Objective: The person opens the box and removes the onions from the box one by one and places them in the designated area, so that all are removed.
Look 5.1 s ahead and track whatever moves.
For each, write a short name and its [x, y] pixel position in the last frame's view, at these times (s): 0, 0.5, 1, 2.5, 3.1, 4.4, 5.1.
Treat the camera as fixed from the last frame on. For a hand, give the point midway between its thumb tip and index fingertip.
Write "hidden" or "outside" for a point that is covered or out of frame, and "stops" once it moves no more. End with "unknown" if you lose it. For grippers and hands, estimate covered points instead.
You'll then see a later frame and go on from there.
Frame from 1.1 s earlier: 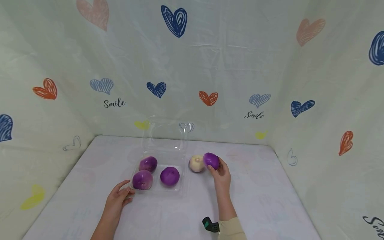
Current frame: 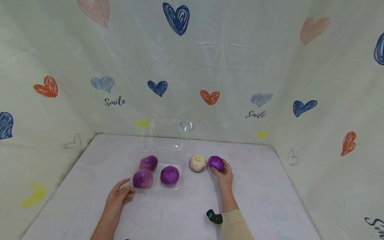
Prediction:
right hand: [217, 165] [216, 166] [216, 167] [217, 168] [211, 165] [167, 178] [163, 179]

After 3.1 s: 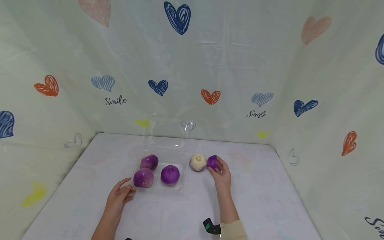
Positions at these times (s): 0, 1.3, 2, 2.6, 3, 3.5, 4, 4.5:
right hand: [212, 164] [168, 177] [163, 178] [159, 176] [152, 170] [142, 177] stops

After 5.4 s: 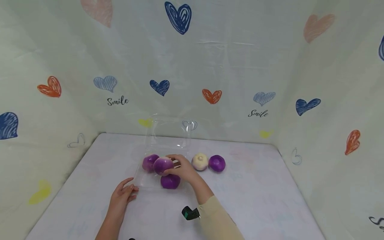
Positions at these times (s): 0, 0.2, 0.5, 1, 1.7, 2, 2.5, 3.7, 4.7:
purple and white onion: [163, 166] [168, 164] [177, 163] [189, 162] [207, 161] [214, 159] [222, 158] [237, 161] [237, 162]
right hand: [162, 166] [168, 163] [178, 162] [189, 162] [206, 164] [213, 162] [225, 156] [239, 163] [236, 164]

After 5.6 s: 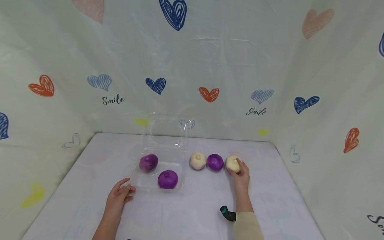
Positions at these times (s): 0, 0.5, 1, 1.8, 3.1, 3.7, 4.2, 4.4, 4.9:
right hand: [232, 165] [234, 167] [232, 167] [234, 167] [233, 166] [234, 166] [219, 163] [209, 164] [188, 169]

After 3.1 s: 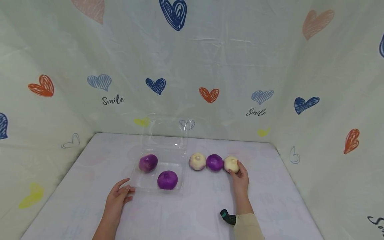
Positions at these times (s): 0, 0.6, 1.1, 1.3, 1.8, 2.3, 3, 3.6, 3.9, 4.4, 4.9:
right hand: [233, 167] [234, 167] [219, 164] [209, 165] [188, 170] [172, 176] [164, 181] [161, 182] [160, 181] [160, 180] [159, 177]

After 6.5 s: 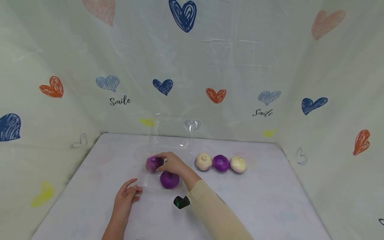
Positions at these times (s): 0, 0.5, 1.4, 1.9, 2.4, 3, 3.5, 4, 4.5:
large bright purple onion: [170, 179] [170, 179] [173, 179] [177, 177] [182, 176] [195, 174] [211, 177] [220, 182] [229, 185]
right hand: [153, 165] [155, 169] [164, 181] [170, 179] [176, 179] [190, 177] [206, 177] [221, 181] [230, 182]

